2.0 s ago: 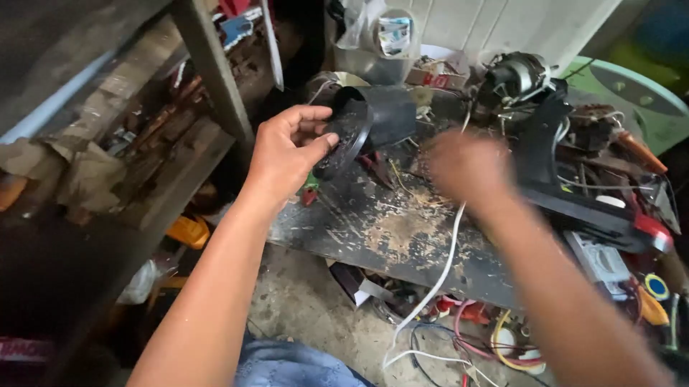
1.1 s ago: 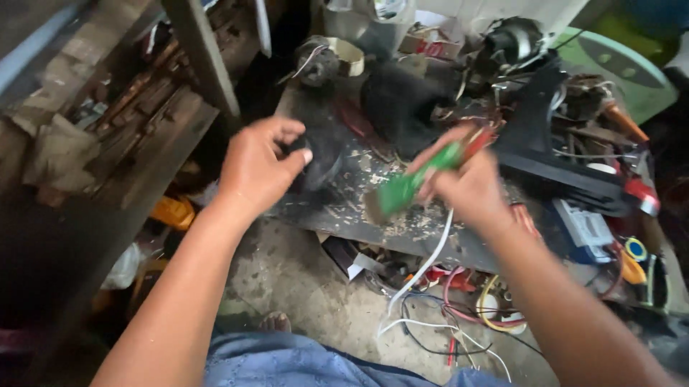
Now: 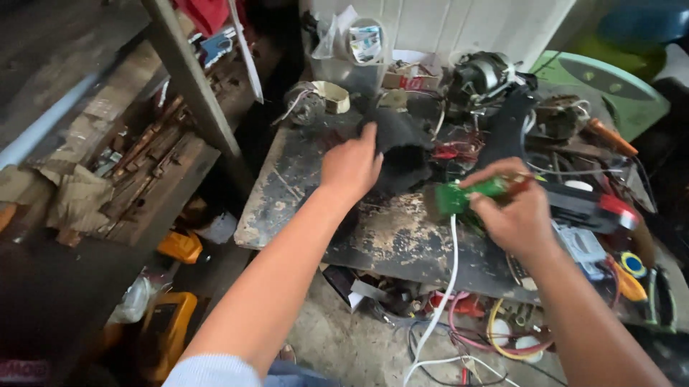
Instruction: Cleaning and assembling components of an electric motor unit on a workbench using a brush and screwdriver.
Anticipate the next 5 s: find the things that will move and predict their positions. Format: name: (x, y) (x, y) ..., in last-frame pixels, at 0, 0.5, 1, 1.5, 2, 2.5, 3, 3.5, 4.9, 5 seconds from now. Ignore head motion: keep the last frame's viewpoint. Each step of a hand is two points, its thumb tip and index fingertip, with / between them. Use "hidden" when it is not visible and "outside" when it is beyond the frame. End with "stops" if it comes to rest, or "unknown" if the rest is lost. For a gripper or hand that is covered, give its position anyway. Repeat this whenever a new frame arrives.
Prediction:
black cylindrical vented motor housing: (395, 151) (336, 74) (352, 131) (365, 131) (347, 140) (355, 143) (350, 148) (333, 145) (349, 149) (342, 148)
green paintbrush with red handle tip: (477, 192) (356, 158) (425, 152) (419, 160) (423, 146) (409, 107) (417, 108) (435, 156) (420, 189) (408, 197)
left hand: (379, 158)/(368, 129) (300, 86)/(288, 64) (321, 105)/(321, 114) (352, 106)/(351, 103) (331, 161)/(324, 155) (329, 170)/(324, 178) (315, 174)/(322, 179) (313, 157)/(317, 162) (340, 144)/(329, 132) (329, 141)/(320, 136)
right hand: (473, 200)/(476, 184) (362, 162)/(355, 152) (427, 155)/(431, 140) (414, 157)/(423, 161) (426, 146)/(426, 144) (405, 92)/(413, 94) (413, 100)/(419, 96) (430, 154)/(430, 149) (409, 191)/(405, 191) (400, 202)/(393, 206)

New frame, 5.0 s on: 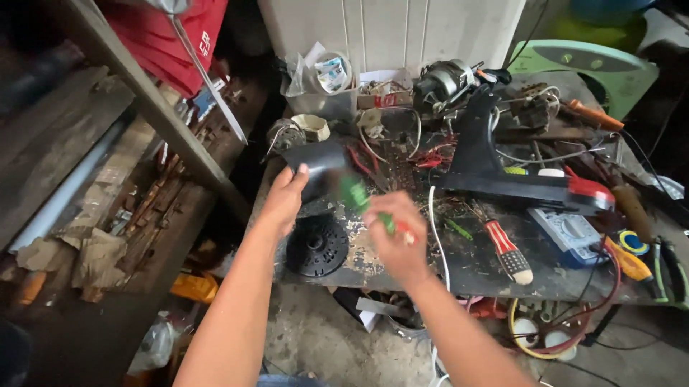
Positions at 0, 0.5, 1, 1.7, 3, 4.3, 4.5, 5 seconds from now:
black cylindrical vented motor housing: (318, 170) (314, 156) (308, 151) (289, 164) (298, 165) (309, 153) (312, 159) (316, 155)
green paintbrush with red handle tip: (369, 207) (321, 222) (347, 212) (349, 175) (375, 141) (379, 189) (388, 175) (385, 177)
left hand: (304, 166)/(299, 162) (283, 155)/(290, 159) (282, 163)/(264, 165) (300, 173)/(261, 136) (302, 174)/(276, 133) (316, 151)/(275, 125) (321, 168)/(295, 125) (324, 172)/(281, 112)
right hand: (371, 212)/(364, 217) (325, 241)/(316, 242) (356, 237)/(337, 229) (350, 185)/(353, 180) (376, 142)/(395, 132) (382, 199)/(384, 189) (387, 180)/(395, 172) (383, 186)/(382, 175)

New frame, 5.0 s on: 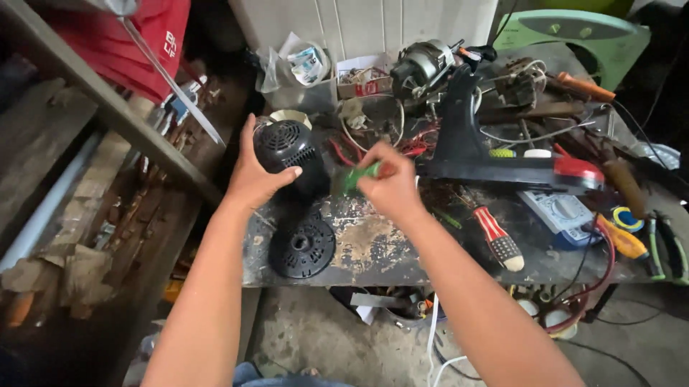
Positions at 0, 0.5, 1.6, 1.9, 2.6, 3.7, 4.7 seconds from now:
black cylindrical vented motor housing: (291, 158) (289, 163) (275, 165) (288, 157) (305, 160) (312, 186) (284, 172)
green paintbrush with red handle tip: (363, 175) (328, 134) (299, 98) (293, 94) (324, 81) (404, 91) (382, 140)
left hand: (300, 175)/(251, 116) (303, 177)/(257, 133) (303, 166)/(245, 129) (313, 153)/(255, 121) (310, 172)/(276, 136) (306, 213)/(286, 179) (279, 206)/(246, 184)
right hand: (362, 184)/(359, 173) (326, 136)/(323, 125) (298, 98)/(293, 86) (293, 89)/(292, 81) (322, 69)/(325, 67) (395, 83)/(403, 74) (379, 136)/(383, 132)

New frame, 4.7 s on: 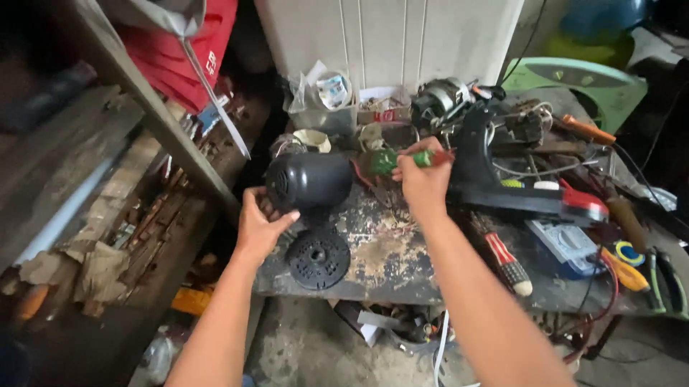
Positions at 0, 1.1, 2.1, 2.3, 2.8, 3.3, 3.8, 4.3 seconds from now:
round black perforated motor cover plate: (319, 258) (319, 258) (360, 249) (363, 249) (366, 248) (369, 244) (361, 245) (362, 242)
black cylindrical vented motor housing: (309, 183) (300, 171) stops
green paintbrush with red handle tip: (405, 160) (408, 224) (396, 223) (405, 203) (416, 194) (402, 216) (392, 188) (371, 187)
left hand: (301, 214)/(271, 191) (307, 193)/(261, 174) (363, 259)/(354, 246) (364, 258)/(358, 244) (362, 257)/(359, 241) (368, 253)/(356, 235) (361, 249)/(361, 241) (367, 272)/(363, 241)
right hand: (402, 156)/(406, 153) (403, 225)/(403, 219) (400, 217)/(399, 221) (398, 198)/(395, 197) (410, 189)/(408, 196) (403, 208)/(400, 204) (386, 188)/(389, 185) (361, 190)/(374, 193)

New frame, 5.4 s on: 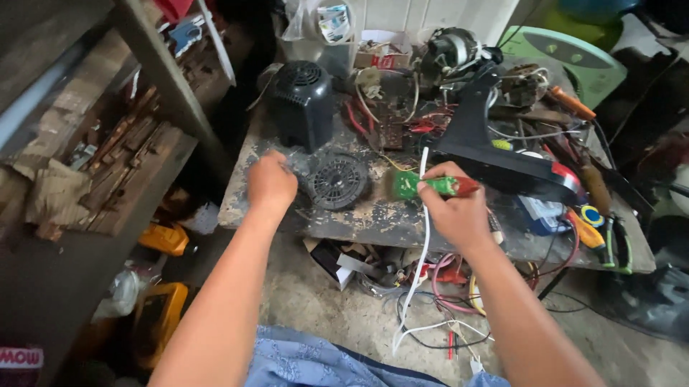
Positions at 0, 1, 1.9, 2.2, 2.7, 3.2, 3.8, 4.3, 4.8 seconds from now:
round black perforated motor cover plate: (337, 180) (352, 182) (348, 167) (348, 168) (345, 169) (341, 172) (341, 173) (340, 170) (351, 177)
green paintbrush with red handle tip: (431, 186) (408, 176) (393, 150) (404, 134) (405, 139) (401, 131) (398, 128) (385, 126) (353, 134)
left hand: (282, 170)/(283, 165) (366, 209)/(329, 144) (350, 191)/(318, 146) (342, 186)/(321, 154) (339, 185)/(323, 152) (330, 180)/(325, 160) (330, 177)/(324, 162) (327, 176)/(319, 158) (332, 174)/(324, 167)
right hand: (422, 187)/(423, 181) (406, 174)/(405, 171) (394, 151)/(391, 151) (400, 135)/(398, 133) (403, 136)/(400, 133) (398, 133)/(400, 139) (395, 126)/(395, 121) (381, 127)/(392, 132) (354, 129)/(357, 126)

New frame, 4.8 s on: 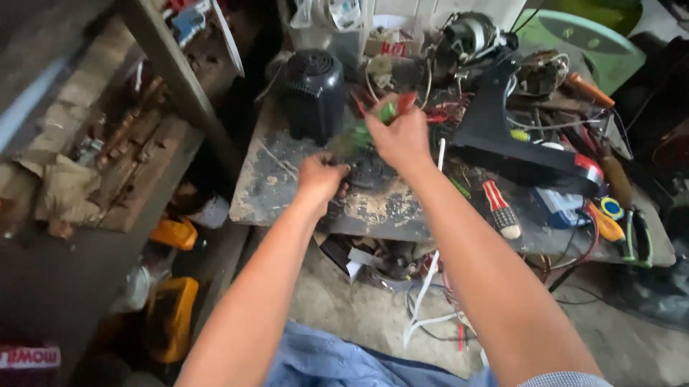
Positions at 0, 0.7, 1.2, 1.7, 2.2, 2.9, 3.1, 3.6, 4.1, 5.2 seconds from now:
round black perforated motor cover plate: (364, 170) (369, 168) (368, 170) (368, 167) (369, 165) (367, 163) (370, 164) (372, 163) (366, 160) (314, 133)
green paintbrush with red handle tip: (369, 126) (391, 124) (405, 117) (408, 127) (416, 127) (403, 150) (424, 143) (429, 134) (427, 191) (316, 178)
left hand: (347, 167)/(337, 160) (350, 167)/(337, 160) (350, 170)/(340, 159) (349, 172)/(337, 158) (352, 173)/(339, 155) (353, 172)/(340, 153) (354, 174)/(346, 153) (360, 173)/(347, 149) (343, 160)/(339, 147) (290, 151)/(296, 137)
right hand: (371, 120)/(374, 117) (390, 111)/(399, 120) (404, 106)/(412, 115) (407, 124)/(413, 133) (410, 125)/(414, 127) (396, 148)/(400, 150) (417, 141)/(421, 142) (423, 136)/(421, 135) (421, 194)/(421, 190) (325, 205)/(321, 202)

